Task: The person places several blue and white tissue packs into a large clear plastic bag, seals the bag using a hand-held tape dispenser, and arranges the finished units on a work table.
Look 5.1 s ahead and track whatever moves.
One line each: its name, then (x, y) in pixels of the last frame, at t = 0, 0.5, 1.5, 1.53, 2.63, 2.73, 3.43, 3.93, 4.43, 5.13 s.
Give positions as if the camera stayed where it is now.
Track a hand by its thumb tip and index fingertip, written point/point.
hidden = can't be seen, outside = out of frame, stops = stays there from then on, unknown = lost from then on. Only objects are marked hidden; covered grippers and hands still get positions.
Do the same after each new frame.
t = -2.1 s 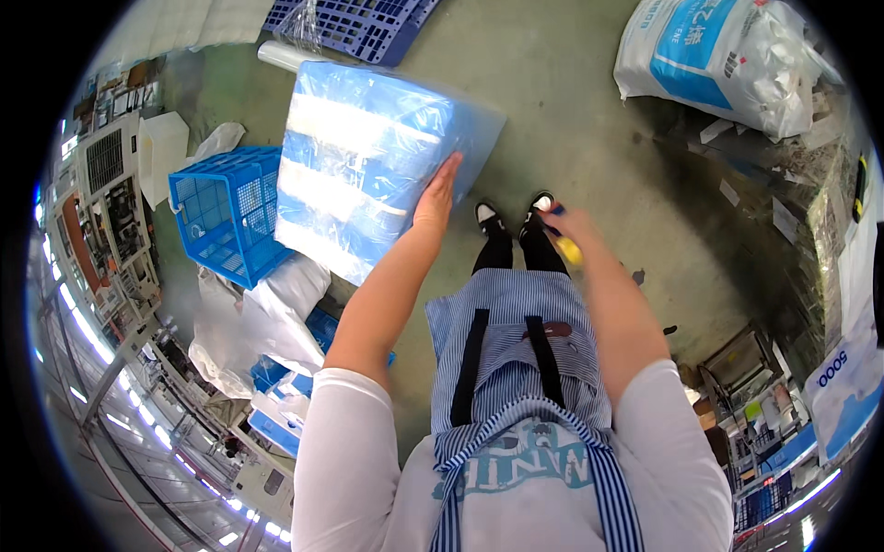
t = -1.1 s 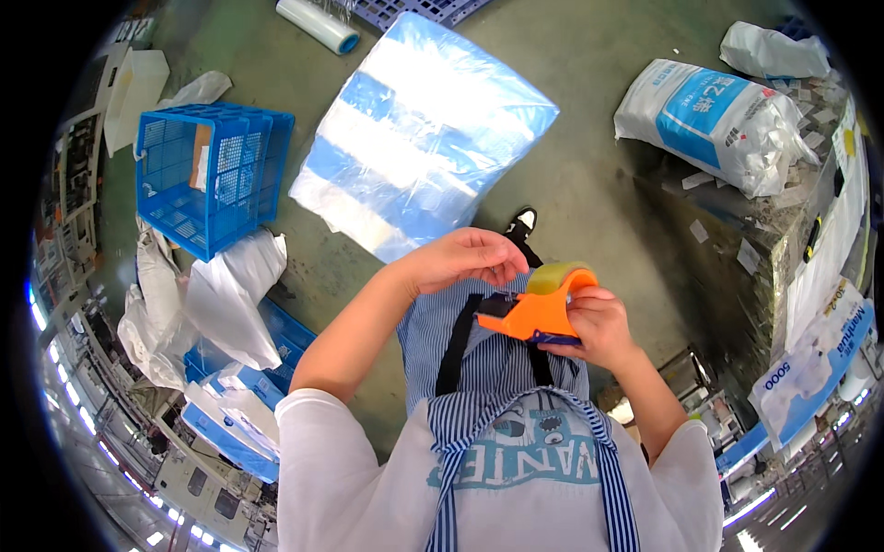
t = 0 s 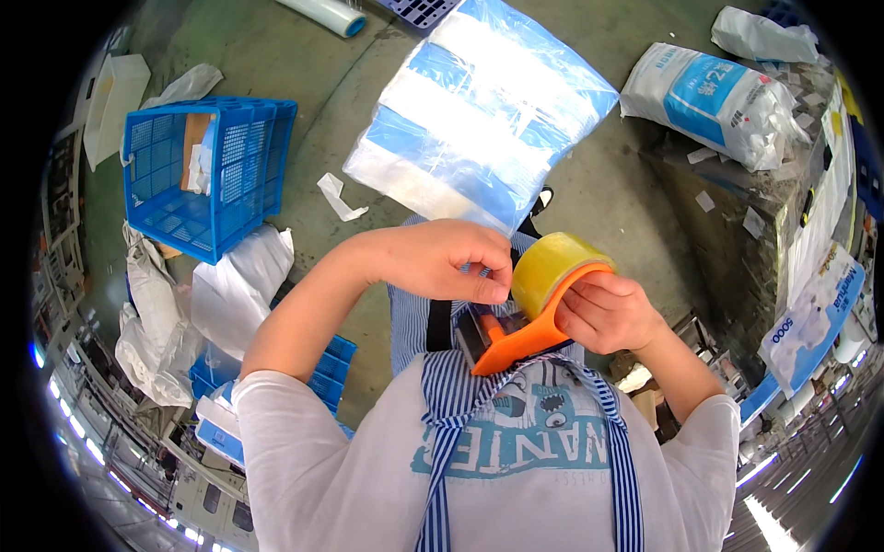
orange and blue tape dispenser: (536, 304) (572, 322) (576, 289) (574, 287) (524, 203) (523, 203) (518, 200) (596, 237) (546, 203) (607, 309)
left hand: (501, 302)/(494, 295) (534, 341)/(536, 327) (550, 266)/(549, 259) (546, 261)/(544, 256) (388, 92)/(390, 100) (399, 93)/(397, 101) (405, 76)/(382, 79) (435, 93)/(386, 75) (507, 221)/(517, 194) (482, 100)/(432, 73)
right hand: (571, 309)/(568, 308) (604, 331)/(604, 326) (584, 332)/(601, 307) (582, 331)/(599, 305) (538, 240)/(554, 237) (537, 240)/(554, 237) (532, 239)/(556, 230) (603, 263)/(611, 255) (554, 226)/(563, 228) (606, 309)/(607, 323)

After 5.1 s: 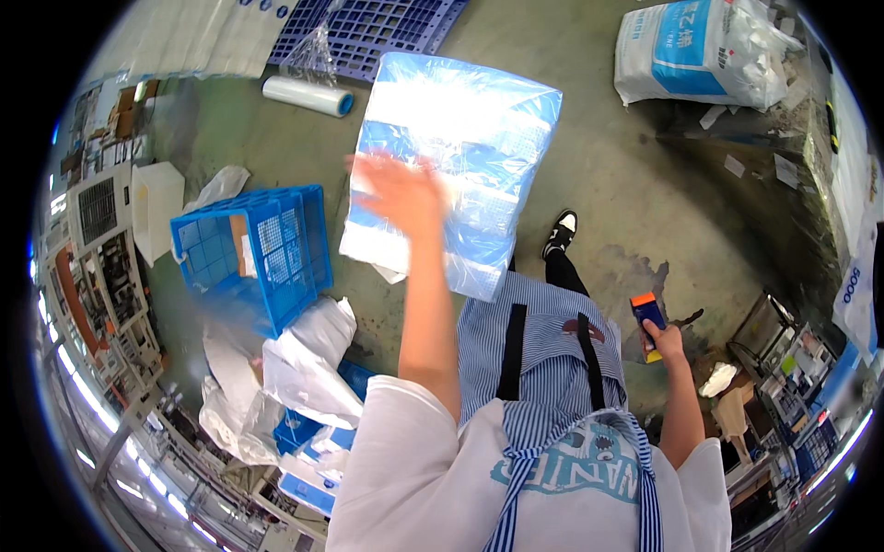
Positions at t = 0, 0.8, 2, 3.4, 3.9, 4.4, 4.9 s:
orange and blue tape dispenser: (649, 322) (780, 279) (835, 122) hidden hidden hidden (830, 128)
blue and white Manhua tissue pack: (841, 374) (841, 374) (841, 374) (835, 356) (842, 360) (859, 321) (873, 299)
left hand: (423, 156)/(368, 150) (731, 226)/(732, 246) (786, 88)/(781, 68) (878, 303)/(879, 295) (868, 311)/(864, 306) (878, 251)/(877, 240) (859, 326)/(865, 318)
right hand: (646, 322)/(653, 337) (744, 278)/(732, 264) (699, 339)/(695, 340) (816, 423)/(814, 427) (803, 429)/(794, 432) (839, 377)/(831, 385) (867, 335)/(865, 334)

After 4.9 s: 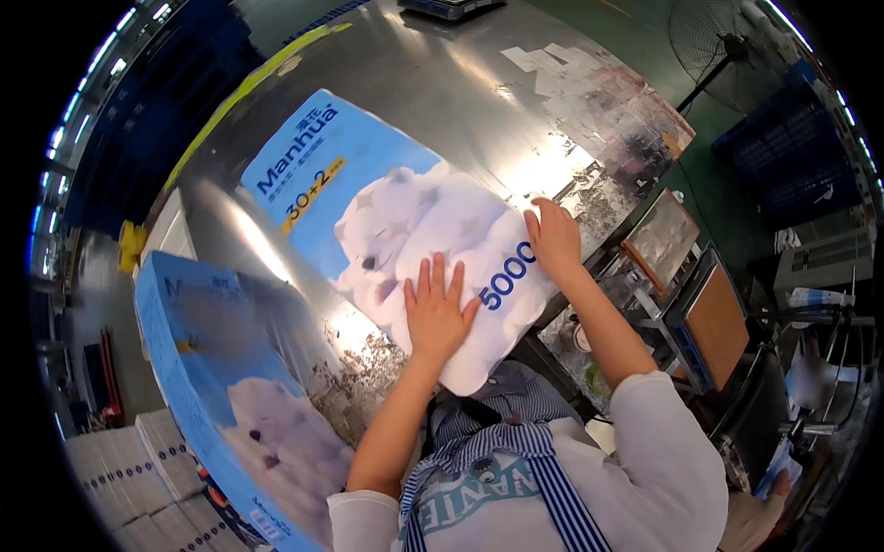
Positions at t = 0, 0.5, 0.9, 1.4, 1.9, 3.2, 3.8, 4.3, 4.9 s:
blue and white Manhua tissue pack: (407, 235) (386, 273) (384, 275) (390, 302) stops
left hand: (476, 301)/(459, 265) (441, 370)/(417, 343) (378, 455)/(370, 424) outside outside outside outside outside outside
right hand: (529, 210)/(537, 204) (496, 297)/(518, 299) (488, 314)/(508, 308) (428, 546)/(424, 548) outside outside outside (408, 442)/(407, 441) (399, 427)/(392, 421)

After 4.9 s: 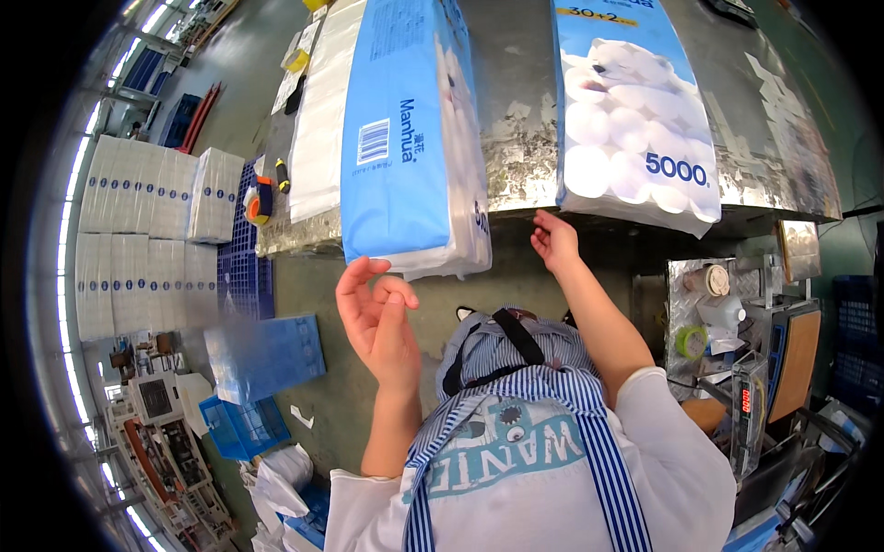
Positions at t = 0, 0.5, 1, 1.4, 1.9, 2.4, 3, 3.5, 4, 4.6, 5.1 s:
blue and white Manhua tissue pack: (412, 131) (412, 131) (412, 131) (412, 131) (412, 131) (412, 131) (412, 131) (412, 131) (412, 131) (363, 100) (385, 144)
blue and white Manhua tissue pack: (633, 110) (633, 110) (633, 110) (633, 110) (633, 110) (643, 94) (632, 186) (612, 172) (585, 103) (546, 106) (489, 152)
left hand: (398, 296)/(366, 259) (449, 272)/(425, 228) (457, 265)/(452, 221) (480, 266)/(452, 216) (560, 207)/(543, 188) (573, 155)/(551, 157) (531, 276)/(528, 275) (525, 262)/(540, 261) (648, 221)/(566, 159) (384, 234)/(342, 211) (378, 212)/(371, 161)
right hand: (542, 220)/(538, 213) (581, 256)/(564, 239) (608, 264)/(596, 253) (629, 249)/(620, 278) (639, 232)/(637, 222) (689, 173)/(701, 177) (696, 281)/(695, 281) (675, 164)/(679, 184) (636, 119)/(611, 132) (639, 146)/(630, 133) (461, 227)/(488, 192)

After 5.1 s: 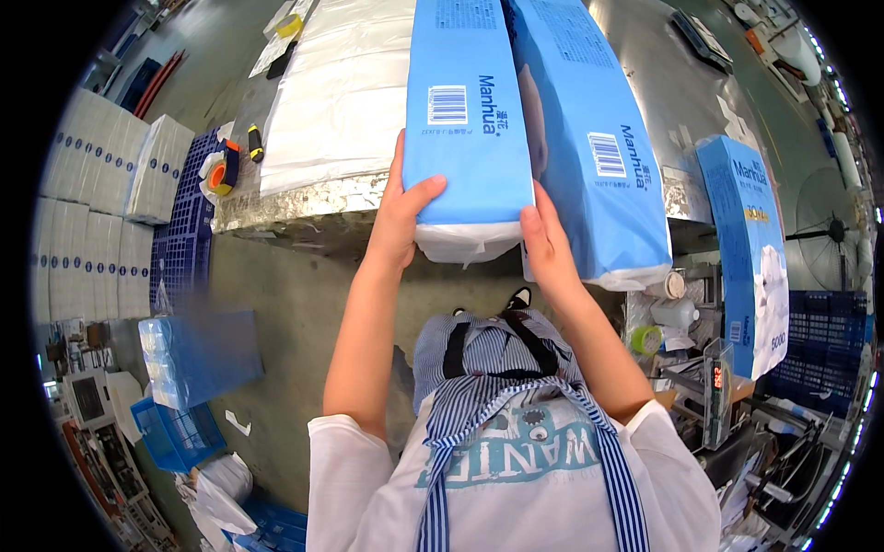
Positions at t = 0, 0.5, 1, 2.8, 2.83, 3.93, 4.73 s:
blue and white Manhua tissue pack: (466, 110) (477, 158) (470, 144) (430, 70) stops
blue and white Manhua tissue pack: (597, 138) (597, 138) (575, 155) (485, 127) stops
blue and white Manhua tissue pack: (746, 255) (746, 255) (746, 255) (746, 240) (743, 236) (661, 161) (632, 167)
left hand: (447, 178)/(421, 128) (456, 254)/(422, 193) (459, 181)/(444, 140) (701, 135)/(692, 134) (694, 129)/(684, 129) (673, 238)/(684, 214) (573, 270)/(567, 264)
right hand: (523, 208)/(531, 182) (554, 332)/(542, 280) (620, 159)/(582, 157) (767, 359)/(763, 374) (765, 356)/(761, 372) (706, 223)/(698, 234) (703, 230)/(690, 237)

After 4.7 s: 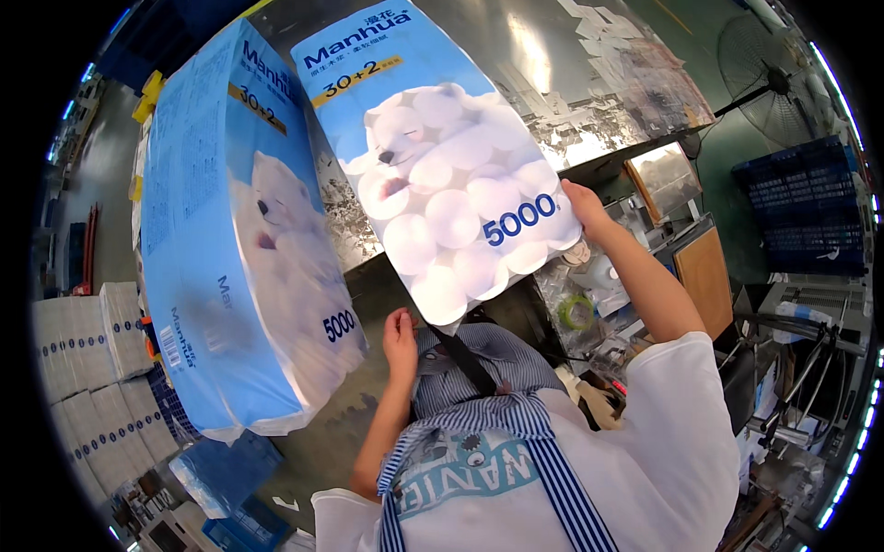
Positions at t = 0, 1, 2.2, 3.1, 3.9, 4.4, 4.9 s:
blue and white Manhua tissue pack: (173, 248) (173, 248) (173, 248) (219, 276) (242, 246) (265, 232) (265, 232)
blue and white Manhua tissue pack: (262, 235) (262, 235) (262, 235) (297, 210) (324, 172) (360, 160) (360, 160)
blue and white Manhua tissue pack: (435, 159) (428, 188) (363, 193) (393, 147) (436, 113) (491, 104) (491, 104)
large clear plastic bag: (159, 281) (159, 281) (159, 281) (159, 281) (159, 281) (153, 261) (153, 256)
left hand: (408, 315)/(405, 307) (403, 331)/(417, 319) (297, 427)/(280, 418) (216, 379)/(227, 353) (246, 368)/(256, 348) (223, 284)/(219, 279) (179, 257)/(183, 265)
right hand: (566, 181)/(555, 195) (521, 214)/(529, 212) (423, 251)/(403, 223) (483, 286)/(460, 264) (519, 282)/(506, 260) (470, 427)/(457, 427) (393, 442)/(392, 443)

